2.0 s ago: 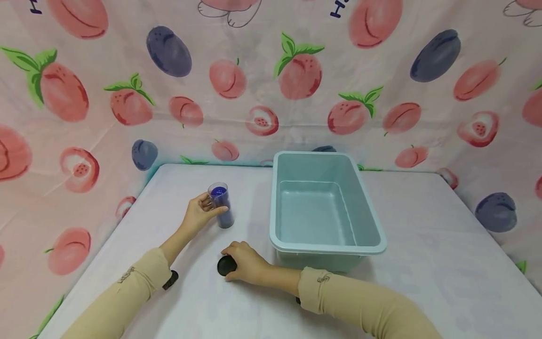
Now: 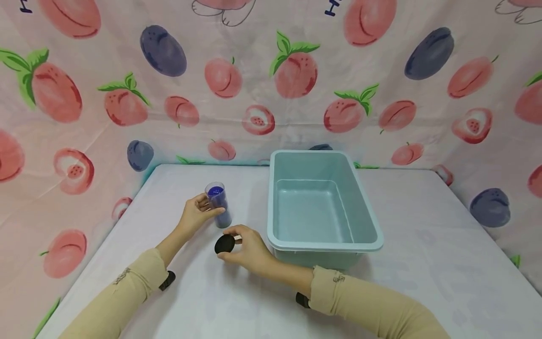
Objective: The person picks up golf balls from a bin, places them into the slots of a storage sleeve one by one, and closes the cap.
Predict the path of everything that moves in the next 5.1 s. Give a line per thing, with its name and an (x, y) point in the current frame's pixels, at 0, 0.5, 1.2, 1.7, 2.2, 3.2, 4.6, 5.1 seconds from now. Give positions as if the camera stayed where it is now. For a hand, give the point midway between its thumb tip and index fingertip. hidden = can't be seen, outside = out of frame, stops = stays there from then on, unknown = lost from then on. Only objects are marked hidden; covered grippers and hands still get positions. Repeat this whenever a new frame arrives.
black round cap: (224, 244) (218, 246) (225, 233) (229, 221) (222, 209) (210, 172) (210, 186) (210, 187)
right hand: (223, 244) (216, 245) (219, 234) (225, 225) (218, 212) (208, 175) (210, 192) (212, 193)

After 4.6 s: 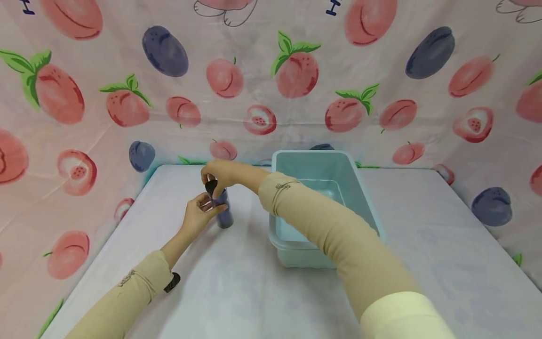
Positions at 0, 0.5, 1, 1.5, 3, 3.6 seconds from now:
left hand: (224, 199) (224, 199) (224, 200) (225, 201) (214, 200) (213, 202)
right hand: (212, 192) (214, 193) (216, 194) (216, 195) (237, 190) (237, 193)

